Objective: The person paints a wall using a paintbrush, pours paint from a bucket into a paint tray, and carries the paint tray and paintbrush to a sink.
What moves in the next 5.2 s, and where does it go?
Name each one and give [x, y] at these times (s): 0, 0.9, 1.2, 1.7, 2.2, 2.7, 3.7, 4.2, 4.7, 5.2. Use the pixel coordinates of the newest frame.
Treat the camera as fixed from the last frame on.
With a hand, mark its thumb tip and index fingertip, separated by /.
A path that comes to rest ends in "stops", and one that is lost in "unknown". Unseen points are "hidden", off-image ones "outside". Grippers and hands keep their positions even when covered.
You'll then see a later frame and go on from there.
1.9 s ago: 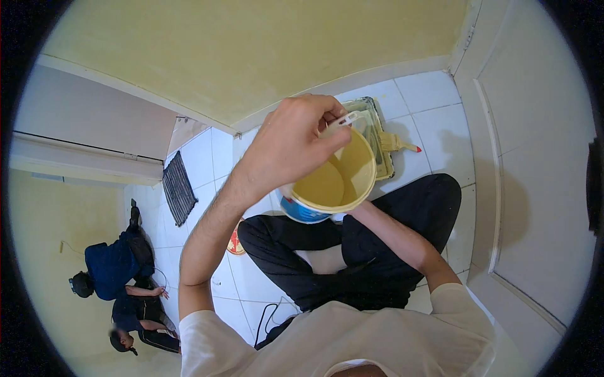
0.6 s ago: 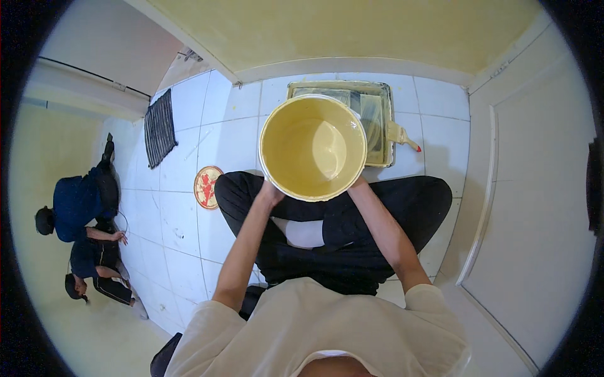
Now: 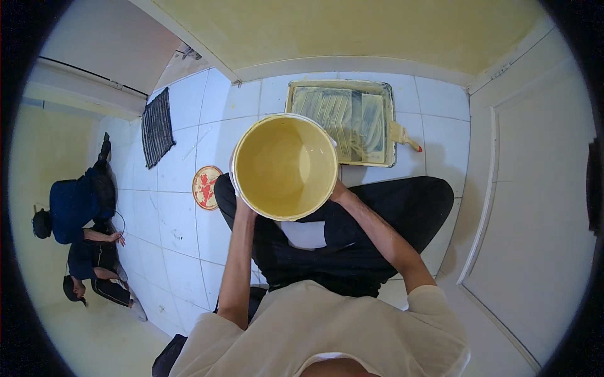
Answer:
blue and red paint bucket: [285, 168] [293, 137] [298, 133] [298, 137] [290, 119] [305, 100] [300, 85] stops
left hand: [243, 169]/[255, 162] [233, 130]/[241, 126] [225, 143]/[242, 133] [222, 156]/[254, 141] [228, 128]/[250, 115] [239, 103]/[256, 92] [218, 79]/[235, 65] [231, 84]/[245, 60] unknown
right hand: [311, 176]/[309, 155] [304, 185]/[301, 159] [333, 172]/[315, 143] [333, 174]/[315, 142] [319, 157]/[320, 131] [339, 150]/[331, 123] [325, 161]/[323, 120] [327, 153]/[323, 118] [314, 151]/[322, 119] [314, 149]/[313, 125]

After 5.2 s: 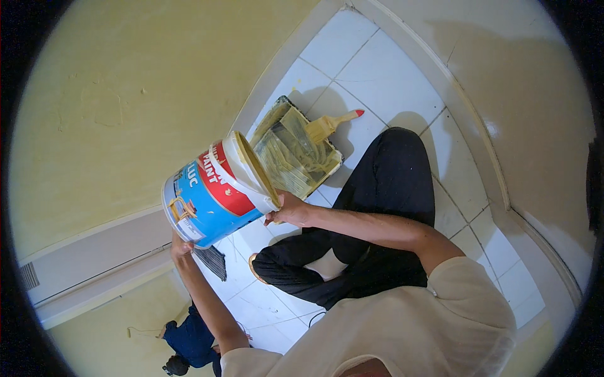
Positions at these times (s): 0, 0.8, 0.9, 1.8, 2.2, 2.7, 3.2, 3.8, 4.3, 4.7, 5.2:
blue and red paint bucket: [220, 190] [215, 188] [214, 188] [212, 184] [209, 182] [203, 176] [200, 178] [203, 177] [208, 176] [217, 168] [210, 166]
right hand: [265, 219]/[255, 200] [269, 212]/[256, 197] [272, 214]/[258, 197] [275, 216]/[254, 193] [277, 214]/[253, 194] [278, 217]/[251, 193] [277, 219]/[250, 199] [275, 220]/[251, 200] [272, 215]/[252, 194] [272, 198]/[258, 169] [267, 197]/[249, 173]

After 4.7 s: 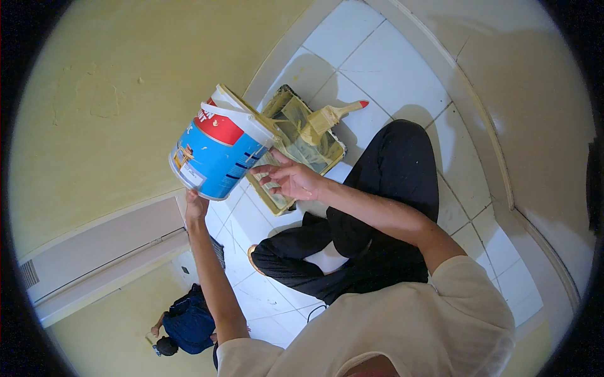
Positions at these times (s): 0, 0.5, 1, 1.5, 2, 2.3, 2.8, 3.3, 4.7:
blue and red paint bucket: [223, 143] [214, 140] [214, 141] [218, 142] [200, 153] [195, 179] [138, 205] [133, 248] [192, 236]
left hand: [190, 193]/[196, 165] [184, 192]/[178, 156] unknown
right hand: [273, 175]/[263, 147] [268, 173]/[253, 150] [266, 174]/[253, 150] [269, 178]/[257, 152] [285, 163]/[262, 151] [294, 163]/[268, 157] [284, 161]/[266, 146] [242, 211]/[209, 162] [247, 223]/[230, 202]

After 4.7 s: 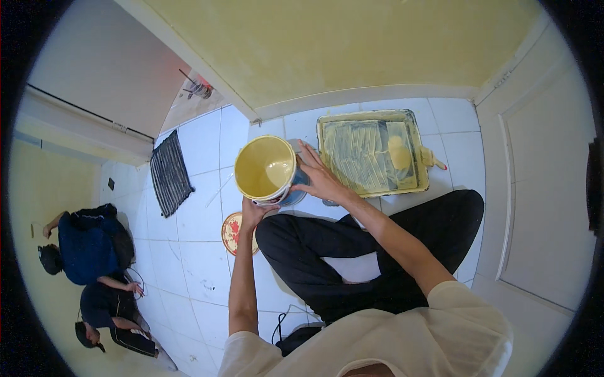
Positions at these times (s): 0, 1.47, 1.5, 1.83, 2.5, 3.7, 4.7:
blue and red paint bucket: [271, 172] [347, 186] stops
red bucket lid: [238, 234] [280, 185] [281, 187] [288, 181] [310, 150] [485, 266] [485, 266]
paint tray: [371, 154] [371, 154] [371, 154] [371, 154] [371, 154] [377, 157] [449, 257]
paintbrush with red-tipped handle: [431, 159] [431, 159] [431, 159] [431, 159] [431, 159] [429, 151] [537, 201]
left hand: [277, 208]/[261, 183] [267, 199]/[265, 190] [270, 200]/[268, 192] [277, 199]/[276, 190] [260, 166]/[261, 156] [327, 162]/[329, 162] [184, 267]/[205, 228]
right hand: [295, 191]/[293, 158] [420, 167]/[420, 157] [420, 167]/[420, 157] [418, 167]/[417, 158] [413, 172]/[414, 162] [440, 164]/[444, 160] [529, 237]/[513, 230]

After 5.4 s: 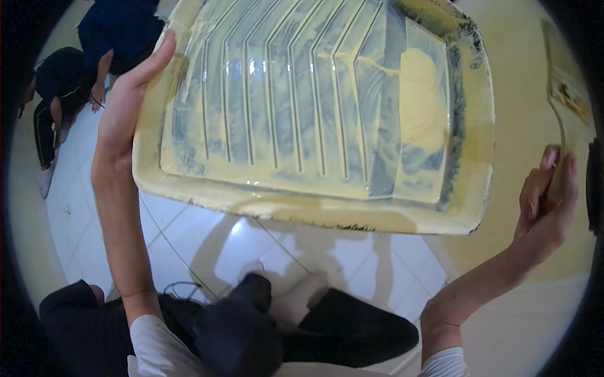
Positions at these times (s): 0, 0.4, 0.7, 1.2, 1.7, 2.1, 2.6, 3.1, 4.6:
paint tray: [316, 104] hidden outside [398, 122] [345, 85] [313, 73] [332, 77] [356, 40] outside
paintbrush with red-tipped handle: [569, 106] [567, 254] [479, 291] [462, 176] [500, 179] [484, 29] [487, 4] [451, 13] [381, 93]
left hand: [174, 43]/[206, 46] [116, 43]/[157, 49] [134, 62]/[168, 84] [234, 101]/[233, 121] [101, 110]/[131, 106] [90, 109]/[117, 103] [68, 89]/[103, 62] [65, 75]/[107, 61] [194, 63]/[205, 67]

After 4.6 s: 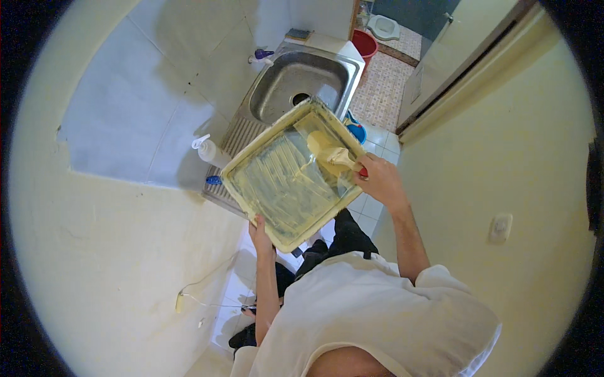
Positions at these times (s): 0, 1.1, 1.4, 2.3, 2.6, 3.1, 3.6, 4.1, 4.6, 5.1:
paint tray: [295, 174] [300, 160] [296, 161] [299, 161] [297, 165] [295, 165] [295, 165] [290, 169] [293, 163] [296, 169]
paintbrush with red-tipped handle: [343, 160] [316, 153] stops
purple tap handle: [263, 54] [267, 95] [263, 100] [267, 99] [265, 102] [266, 101] stops
left hand: [259, 213]/[259, 206] [283, 197]/[282, 193] [283, 193]/[282, 191] [284, 197]/[282, 195] [284, 200]/[281, 197] [284, 199]/[281, 197] [283, 200]/[279, 198] [282, 201]/[277, 200] [282, 199]/[278, 197] [286, 207]/[282, 205]
right hand: [358, 174]/[360, 163] [266, 102]/[259, 98] [268, 101]/[257, 99] [267, 104]/[260, 103] [267, 104]/[259, 104] [268, 105]/[260, 103] [267, 106]/[260, 105] [259, 112]/[260, 111] [297, 165]/[303, 151] [321, 181]/[319, 164]

